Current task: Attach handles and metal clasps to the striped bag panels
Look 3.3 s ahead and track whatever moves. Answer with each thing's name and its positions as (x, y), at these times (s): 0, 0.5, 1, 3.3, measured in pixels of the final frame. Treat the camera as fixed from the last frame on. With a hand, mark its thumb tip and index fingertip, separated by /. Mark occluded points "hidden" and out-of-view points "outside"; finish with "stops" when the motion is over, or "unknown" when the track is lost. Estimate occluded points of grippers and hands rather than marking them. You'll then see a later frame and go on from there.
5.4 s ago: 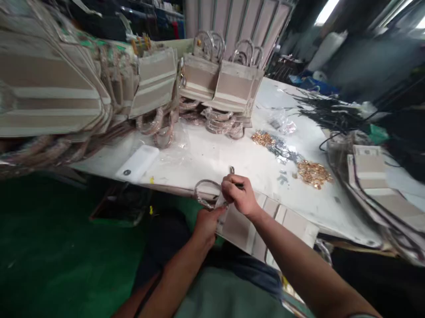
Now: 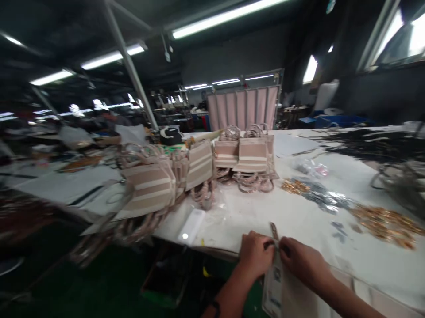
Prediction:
striped beige bag panel with handles: (325, 299) (276, 265) (278, 264) (329, 300)
left hand: (272, 248)/(273, 244) (278, 255)/(272, 252) (281, 255)/(273, 250) (276, 236)/(273, 240)

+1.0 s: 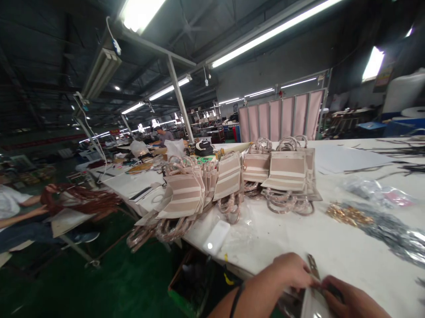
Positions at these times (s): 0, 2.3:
striped beige bag panel with handles: (317, 307) outside
left hand: (323, 296)/(311, 287) (316, 270)/(312, 273)

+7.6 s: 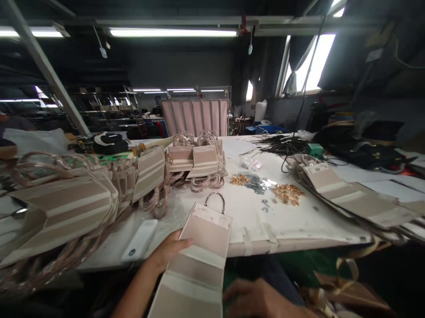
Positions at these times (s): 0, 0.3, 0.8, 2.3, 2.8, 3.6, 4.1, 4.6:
striped beige bag panel with handles: (196, 269) (190, 295) outside (208, 269) (208, 272) (211, 272) (210, 272) (208, 271)
left hand: (194, 242)/(197, 235) (192, 270)/(196, 262) (207, 277)/(222, 273) (230, 251)/(228, 235) (229, 249)/(227, 233) (231, 247)/(228, 231) stops

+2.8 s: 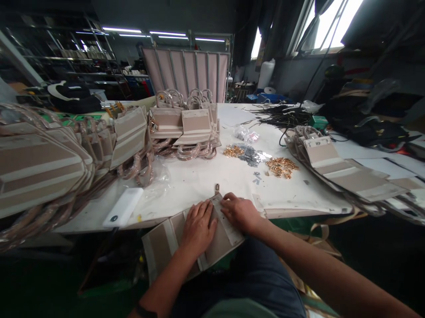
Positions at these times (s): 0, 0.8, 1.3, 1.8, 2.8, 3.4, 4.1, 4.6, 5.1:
striped beige bag panel with handles: (191, 238) (195, 238) (193, 238) (192, 237) (192, 240) (188, 238) (191, 240) (196, 229) (204, 216)
left hand: (214, 219)/(213, 203) (216, 216)/(215, 202) (216, 215)/(216, 202) (214, 215)/(213, 201) (214, 216)/(214, 202) (213, 211)/(214, 200) (215, 203)/(216, 199) (214, 202)/(217, 200) (212, 201)/(215, 199)
right hand: (225, 210)/(222, 205) (225, 208)/(220, 200) (226, 208)/(220, 200) (253, 181)/(249, 179) (215, 202)/(213, 203) (217, 200)/(216, 200) (225, 203)/(221, 199) (225, 199)/(221, 196) (254, 160)/(254, 156)

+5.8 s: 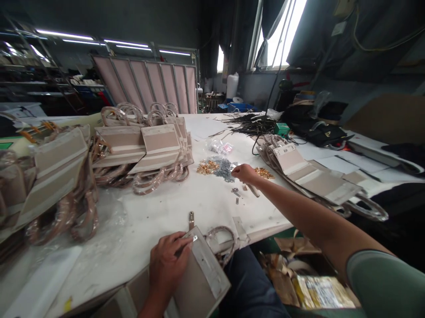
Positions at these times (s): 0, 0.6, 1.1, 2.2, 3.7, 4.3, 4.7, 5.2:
striped beige bag panel with handles: (166, 287) (166, 315) (166, 314) (165, 314) outside outside (171, 316) outside
small metal hand tool: (253, 190) hidden hidden (194, 237) (185, 234) (187, 232) (184, 237) (196, 224)
small silver backing plate: (232, 172) (205, 256) (206, 257) (207, 263) stops
left hand: (188, 244)/(191, 240) (191, 247)/(194, 243) (191, 247)/(194, 244) (190, 247)/(193, 242) (187, 243)/(182, 250) stops
right hand: (234, 175)/(232, 176) (206, 262)/(202, 265) (206, 259)/(203, 261) (193, 208)/(200, 224) (166, 232)/(181, 244) (167, 235)/(182, 246) (171, 232)/(185, 245) (184, 219)/(196, 234)

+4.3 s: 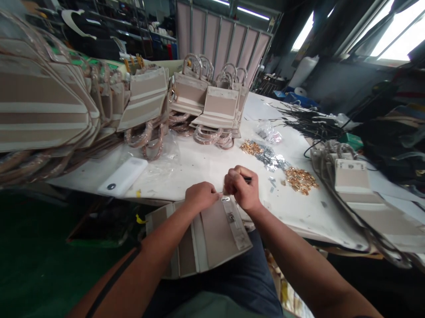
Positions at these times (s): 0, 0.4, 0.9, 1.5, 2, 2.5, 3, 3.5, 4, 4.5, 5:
striped beige bag panel with handles: (198, 237) (198, 234) (199, 237) (198, 235) (190, 234) (185, 241) (193, 235) (198, 234) (197, 232) (196, 235) (194, 237)
small metal hand tool: (239, 182) (235, 184) (248, 180) (229, 196) (232, 197) (233, 194) (234, 191) (243, 190) (251, 206) (244, 209) (229, 218)
left hand: (220, 194)/(215, 198) (221, 194)/(215, 198) (222, 194)/(215, 197) (219, 204)/(213, 201) (233, 244)/(231, 218) (229, 270)/(234, 231) (229, 257)/(236, 225) (230, 257)/(235, 224) (230, 254)/(235, 225) (227, 254)/(236, 223) (225, 256)/(235, 225)
right hand: (226, 175)/(231, 190) (230, 175)/(234, 191) (241, 171)/(244, 187) (224, 204)/(226, 203) (223, 204)/(227, 205) unknown

